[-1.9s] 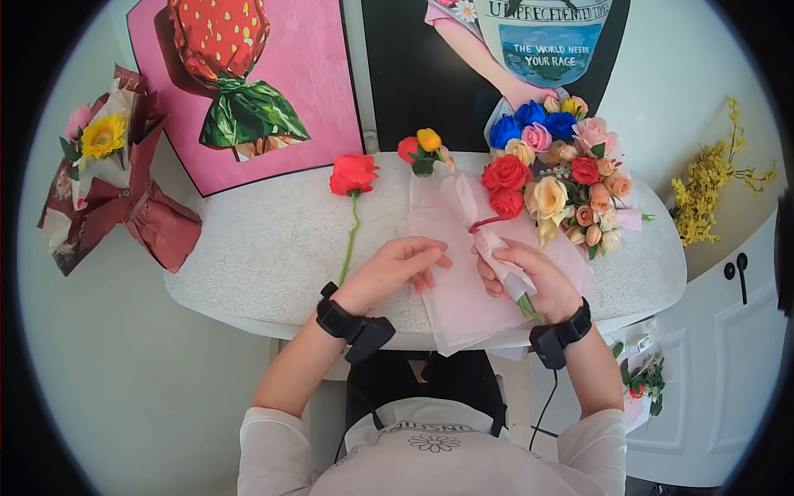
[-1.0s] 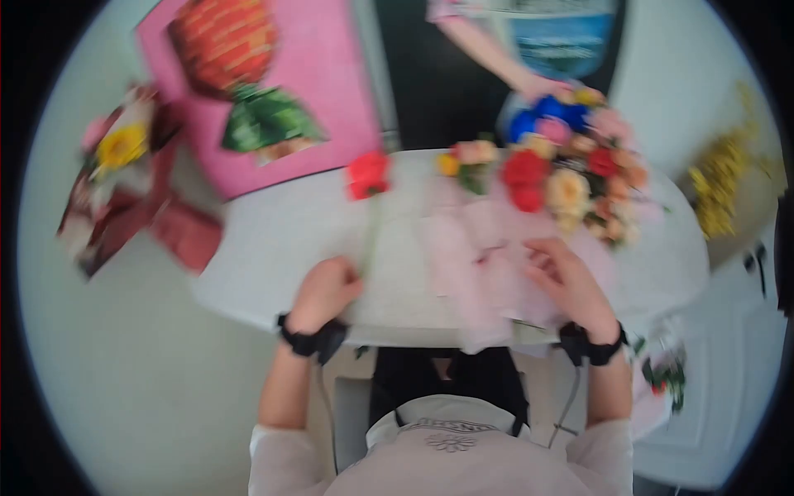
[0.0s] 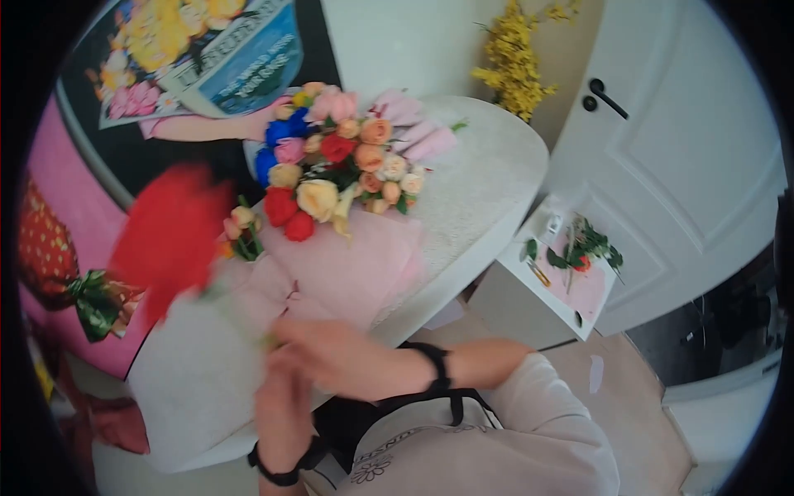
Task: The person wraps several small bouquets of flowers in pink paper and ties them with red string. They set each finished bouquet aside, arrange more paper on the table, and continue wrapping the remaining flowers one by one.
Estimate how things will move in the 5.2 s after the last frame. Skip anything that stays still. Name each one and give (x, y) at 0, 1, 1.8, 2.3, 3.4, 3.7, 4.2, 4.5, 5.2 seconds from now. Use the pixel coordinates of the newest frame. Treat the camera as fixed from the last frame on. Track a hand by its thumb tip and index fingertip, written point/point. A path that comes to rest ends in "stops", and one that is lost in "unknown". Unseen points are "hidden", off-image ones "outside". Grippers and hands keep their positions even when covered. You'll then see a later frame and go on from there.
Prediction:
red rose with long stem: (184, 248) (578, 336) (578, 336) (578, 336) hidden hidden hidden hidden (616, 334)
red string: (292, 295) (292, 295) (280, 312) (281, 310) hidden hidden hidden hidden hidden
left hand: (307, 379)/(294, 354) (272, 343)/(264, 332) (283, 328)/(280, 331) (274, 328)/(275, 333) (265, 398)/(238, 363) (263, 396)/(231, 365) (531, 304)/(534, 286) (538, 310)/(548, 286) (541, 308)/(555, 281)
right hand: (277, 368)/(274, 337) (566, 197)/(563, 186) (645, 264)/(647, 259) (610, 399)/(616, 398) (564, 371)/(569, 364) (559, 360)/(562, 361) (546, 341)/(548, 342) (539, 349)/(540, 351) (611, 338)/(609, 336)

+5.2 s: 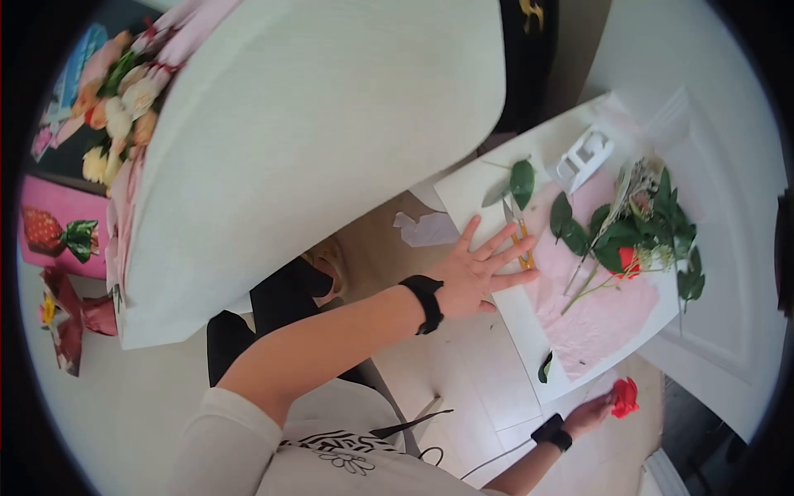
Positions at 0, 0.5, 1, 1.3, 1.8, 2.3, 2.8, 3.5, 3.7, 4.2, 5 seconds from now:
red rose with long stem: (623, 398) (566, 348) (584, 315) (611, 325) (556, 336) stops
bunch of tulips: (110, 190) (110, 190) (110, 190) (110, 190) (110, 190) (110, 190) (115, 182) (121, 187) (121, 186) (115, 197) (125, 182)
pink wrapping paper sheet: (116, 259) (116, 259) (116, 259) (116, 259) (116, 259) (116, 259) (110, 244) (119, 255) (120, 256) (110, 257) (129, 255)
red string: hidden (106, 256) (106, 256) (106, 256) (106, 256) (103, 250) (103, 260) (105, 273) stops
left hand: (490, 313)/(538, 277) (473, 314)/(532, 284) (299, 371)/(276, 304) (140, 346)/(104, 294) (91, 280)/(83, 262) (99, 265)/(104, 264) (90, 284)/(91, 281) (102, 283)/(100, 276) (102, 286)/(100, 284) (82, 292)/(87, 292) (113, 282)/(113, 276)
right hand: (612, 399)/(617, 388) (567, 363)/(576, 343) (592, 349)/(595, 327) (620, 355)/(626, 336) outside/(689, 447) (60, 309)/(57, 294) (107, 291)/(106, 269) (102, 275)/(102, 271) (104, 275)/(104, 270) (104, 274)/(104, 270) (92, 272)/(94, 270)

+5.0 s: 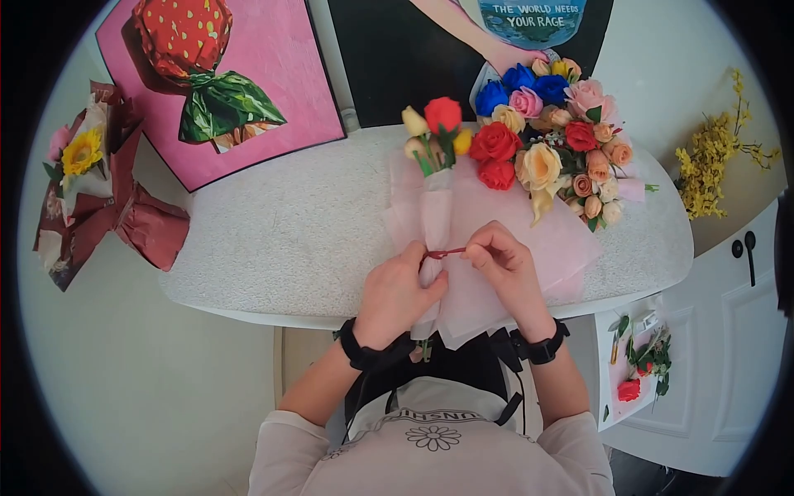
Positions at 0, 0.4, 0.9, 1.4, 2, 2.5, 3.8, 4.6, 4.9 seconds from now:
bunch of tulips: (435, 155) (436, 137) (433, 125) (439, 119) (456, 115) (476, 128) (455, 114) (462, 133) (455, 127)
pink wrapping paper sheet: (434, 248) (430, 246) (423, 237) (415, 246) (432, 248) (445, 251) (429, 237) (426, 255) (425, 255)
red string: (443, 253) (437, 251) (418, 252) (430, 251) (451, 252) (461, 256) (448, 236) (430, 262) (427, 260)
left hand: (442, 276)/(423, 262) (441, 278)/(434, 259) (436, 278)/(423, 252) (410, 282)/(416, 255) (412, 276)/(429, 262) (426, 281)/(442, 258) (421, 267)/(439, 245) (418, 279)/(426, 269) (417, 278)/(414, 265)
right hand: (465, 254)/(469, 255) (460, 242)/(459, 245) (442, 251)/(445, 240) (459, 247)/(467, 246) (441, 254)/(444, 245) (454, 261)/(457, 252) (468, 248)/(474, 234) (454, 268)/(455, 259) (448, 274)/(449, 260)

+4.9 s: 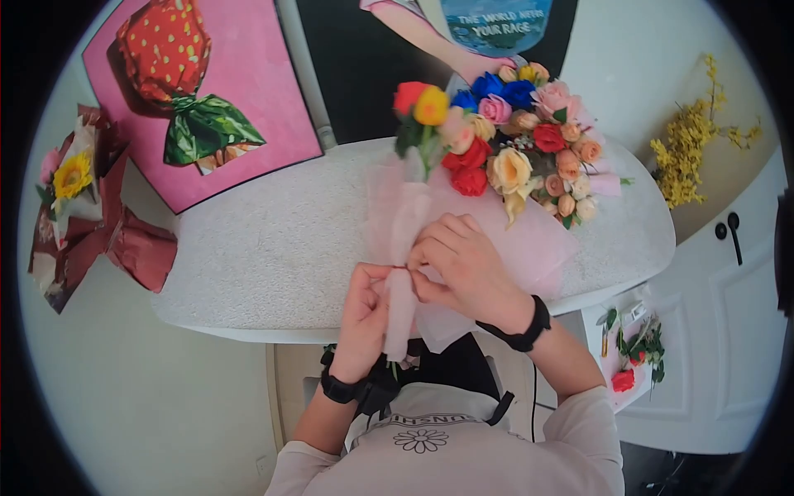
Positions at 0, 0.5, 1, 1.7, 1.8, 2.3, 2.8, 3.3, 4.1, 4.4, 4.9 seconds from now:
bunch of tulips: (424, 139) (407, 174) (399, 166) (394, 170) (394, 170) (394, 170) (394, 170) (394, 166) (404, 174) (359, 160) (405, 150)
pink wrapping paper sheet: (401, 263) (397, 283) (394, 279) (402, 274) (402, 274) (402, 274) (402, 274) (411, 262) (390, 274) (396, 259) (438, 250)
red string: (402, 268) hidden hidden (402, 266) (402, 267) (402, 268) (398, 265) (395, 274) (389, 291) (376, 284) (375, 281)
left hand: (394, 285)/(391, 273) (388, 279)/(387, 267) (378, 281)/(374, 255) (550, 471)/(566, 454) (557, 473)/(575, 456) (552, 478)/(561, 472) (571, 456)/(581, 438) (414, 263)/(389, 246) (396, 266)/(385, 230) (389, 272)/(380, 247) (349, 248)/(354, 247)
right hand: (423, 280)/(423, 266) (404, 265)/(407, 253) (397, 266)/(405, 252) (404, 273)/(406, 263) (405, 273)/(407, 264) (407, 273)/(409, 265) (414, 267)/(414, 261) (422, 238)/(420, 236) (419, 283)/(414, 264) (399, 292)/(403, 264) (467, 246)/(443, 251)

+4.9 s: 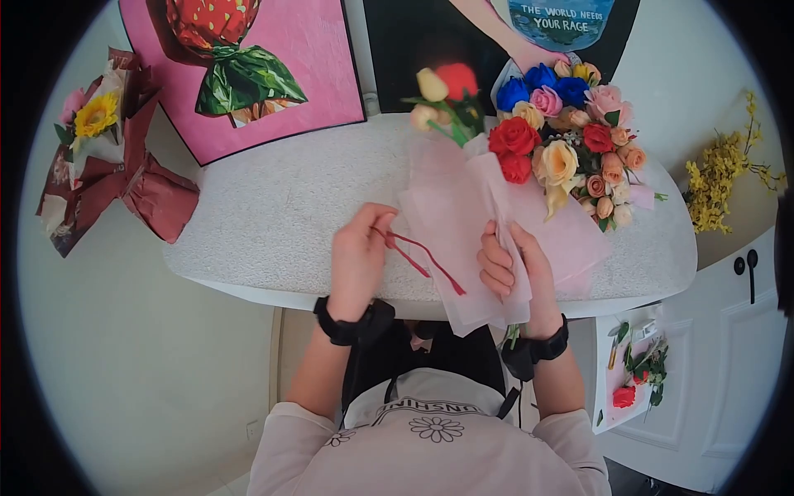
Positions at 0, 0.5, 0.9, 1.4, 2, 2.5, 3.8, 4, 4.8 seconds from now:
bunch of tulips: (459, 124) (397, 155) (397, 155) (397, 155) (423, 153) (419, 165) (395, 167) (387, 173) (340, 186)
pink wrapping paper sheet: (484, 229) (473, 226) (473, 226) (451, 240) stops
red string: (416, 252) (463, 269) (698, 200) (688, 209) (658, 233) stops
left hand: (389, 215)/(394, 215) (438, 235)/(442, 226) (429, 236)/(413, 225) (417, 232)/(394, 229) (437, 245)/(439, 210) (436, 239)/(421, 206) (396, 237)/(403, 206) (395, 230)/(401, 210) (355, 247)/(357, 216)
right hand: (514, 230)/(489, 231) (456, 294)/(437, 264) (710, 194)/(699, 194) (635, 200)/(633, 185) (444, 251)/(455, 227) (456, 220)/(457, 220) (491, 209)/(487, 190) (488, 215)/(484, 196) (523, 201)/(521, 185)

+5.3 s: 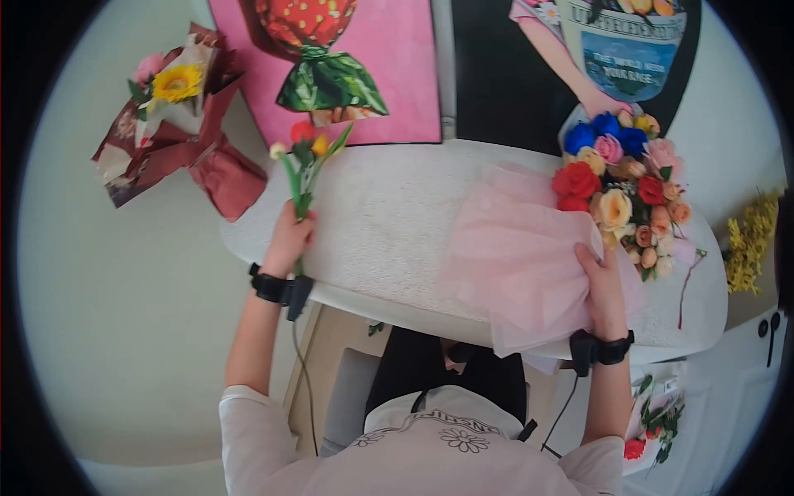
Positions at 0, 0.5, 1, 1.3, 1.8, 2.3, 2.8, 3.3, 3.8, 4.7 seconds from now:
bunch of tulips: (301, 186) (316, 194) stops
pink wrapping paper sheet: (521, 270) (527, 276) (640, 256) (663, 266) (534, 280) (538, 273) stops
wrapped peach rose bouquet: (670, 226) (670, 226) (670, 226) (670, 226) (670, 226) (670, 226) (671, 226) (716, 209) (634, 189) (535, 210)
left hand: (310, 221)/(310, 214) (290, 227)/(273, 198) (512, 338)/(542, 303) (513, 326)/(542, 296) (477, 294)/(495, 279) (461, 252)/(451, 206) (468, 255)/(457, 194) (466, 263)/(465, 210) (478, 269)/(478, 211) (505, 287)/(507, 278)
right hand: (580, 248)/(578, 232) (586, 276)/(594, 249) (661, 298)/(657, 281) (664, 319)/(684, 283) (599, 274)/(608, 243) (631, 264)/(634, 246) (667, 249)/(665, 233) (710, 240)/(705, 227) (642, 239)/(617, 227) (521, 280)/(523, 284)

